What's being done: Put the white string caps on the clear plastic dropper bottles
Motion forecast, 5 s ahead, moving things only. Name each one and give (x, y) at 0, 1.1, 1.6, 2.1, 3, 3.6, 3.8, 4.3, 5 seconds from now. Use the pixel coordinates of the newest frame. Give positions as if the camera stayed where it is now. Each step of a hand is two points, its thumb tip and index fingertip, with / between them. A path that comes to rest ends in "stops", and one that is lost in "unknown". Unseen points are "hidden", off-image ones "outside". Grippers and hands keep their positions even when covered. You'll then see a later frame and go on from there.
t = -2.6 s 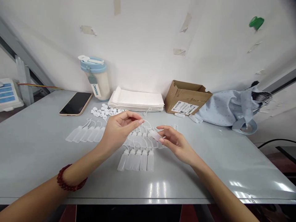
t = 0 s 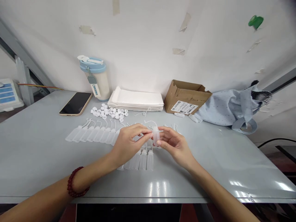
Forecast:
clear plastic dropper bottle: (156, 138) (158, 137) (158, 139) (160, 160) (157, 163) stops
white string cap: (155, 129) (158, 129) (158, 130) (160, 150) (157, 152) stops
left hand: (152, 135)/(154, 136) (157, 144)/(160, 132) (157, 147)/(159, 131) (159, 168)/(161, 153) (156, 169)/(154, 157) (157, 171)/(155, 157) stops
right hand: (157, 142)/(156, 130) (160, 139)/(160, 131) (159, 142)/(159, 133) (164, 151)/(169, 162) (161, 158)/(160, 163) stops

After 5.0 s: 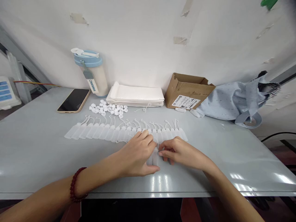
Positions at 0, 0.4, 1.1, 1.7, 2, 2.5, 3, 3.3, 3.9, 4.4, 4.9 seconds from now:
left hand: (158, 168)/(154, 152) (158, 169)/(153, 152) (159, 166)/(154, 147) (159, 173)/(156, 150) (159, 172)/(157, 151) (159, 169)/(157, 151) (159, 169)/(155, 151) (158, 169)/(155, 150) (158, 171)/(155, 150) (150, 137)/(149, 142) (127, 104)/(129, 107)
right hand: (160, 153)/(160, 158) (160, 153)/(160, 157) (161, 152)/(163, 158) (161, 153)/(162, 159) (161, 154)/(164, 160) (162, 153)/(164, 160) (161, 154)/(163, 161) (161, 154)/(163, 160) (160, 153)/(161, 158) (174, 127)/(176, 133) (192, 115)/(189, 109)

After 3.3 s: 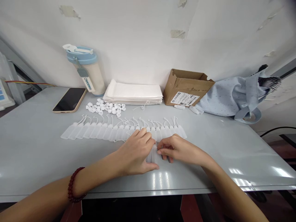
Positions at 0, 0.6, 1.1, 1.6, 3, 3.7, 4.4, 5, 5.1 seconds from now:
clear plastic dropper bottle: (195, 110) (195, 110) (195, 110) (194, 110) (181, 109) (156, 130) (154, 131) (153, 132) (153, 133)
white string cap: hidden hidden hidden hidden (129, 116) (140, 127) (140, 124) (145, 128) (145, 128)
left hand: (157, 167)/(153, 149) (158, 169)/(153, 149) (148, 135)/(148, 140) (124, 102)/(126, 105) (129, 119)/(129, 120) (137, 128)/(141, 129) (136, 123)/(141, 125) (140, 129)/(146, 129) (140, 129)/(146, 131)
right hand: (160, 152)/(162, 158) (159, 151)/(160, 156) (173, 124)/(175, 131) (191, 112)/(188, 106) (180, 111)/(176, 104) (158, 134)/(150, 122) (158, 136)/(150, 123) (156, 137)/(148, 126) (157, 137)/(149, 128)

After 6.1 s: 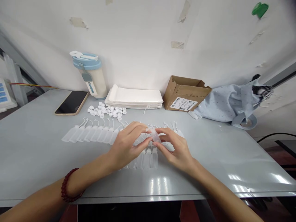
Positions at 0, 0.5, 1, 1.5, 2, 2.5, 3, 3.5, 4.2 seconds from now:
clear plastic dropper bottle: (156, 137) (156, 137) (157, 139) (155, 142) (161, 158) (158, 160) (158, 159) (161, 161) (163, 159)
white string cap: (152, 130) (154, 131) (159, 131) (157, 133) (163, 147) (158, 149) (159, 149) (161, 151) (163, 148)
left hand: (149, 136)/(151, 134) (149, 136)/(154, 135) (151, 145)/(161, 135) (158, 152)/(161, 133) (164, 168)/(165, 148) (162, 170)/(160, 152) (162, 170)/(158, 153) (162, 171)/(159, 153) (166, 169)/(164, 150)
right hand: (156, 143)/(155, 132) (156, 143)/(156, 133) (153, 143)/(154, 130) (151, 146)/(155, 138) (171, 127)/(171, 139) (170, 129)/(174, 141) (170, 128)/(173, 139) (172, 124)/(175, 136) (170, 135)/(174, 145)

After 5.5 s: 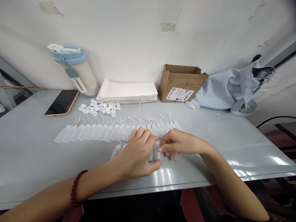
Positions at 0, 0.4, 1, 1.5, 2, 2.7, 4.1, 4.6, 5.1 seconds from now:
clear plastic dropper bottle: (191, 105) (191, 105) (191, 105) (191, 105) (191, 106) (192, 106) (183, 104) (151, 120) (145, 129)
white string cap: hidden hidden hidden hidden hidden (118, 119) (123, 110) (141, 122) (142, 124)
left hand: (159, 159)/(157, 145) (159, 159)/(156, 146) (160, 157)/(155, 142) (157, 147)/(151, 133) (116, 109)/(119, 109) (124, 120)/(121, 123) (125, 106)/(125, 111) (140, 119)/(142, 121) (143, 121)/(145, 123)
right hand: (157, 151)/(169, 156) (158, 151)/(167, 155) (157, 148)/(165, 154) (159, 146)/(167, 152) (186, 106)/(185, 105) (192, 109)/(189, 105) (179, 106)/(179, 104) (153, 125)/(148, 116) (148, 134)/(143, 123)

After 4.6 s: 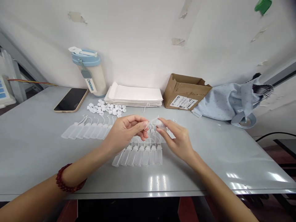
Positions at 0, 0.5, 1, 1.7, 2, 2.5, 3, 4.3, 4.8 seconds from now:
clear plastic dropper bottle: (160, 125) (155, 132) (155, 133) (157, 134) (159, 137) (159, 143) (163, 150) (168, 156) (167, 156)
white string cap: (149, 126) (149, 127) (151, 128) (156, 126) (158, 126) (159, 132) (163, 140) (166, 147) (165, 148)
left hand: (149, 122)/(149, 125) (150, 124)/(152, 126) (152, 127)/(152, 130) (153, 135)/(155, 125) (160, 146)/(160, 126) (159, 149)/(164, 133) (162, 159)/(166, 140) (167, 164)/(166, 149) (168, 164)/(164, 150)
right hand: (159, 129)/(155, 120) (154, 138)/(150, 127) (154, 139)/(150, 126) (158, 132)/(154, 127) (161, 130)/(154, 127) (161, 131)/(155, 137) (164, 141)/(169, 150) (172, 156)/(175, 160) (171, 158)/(174, 160)

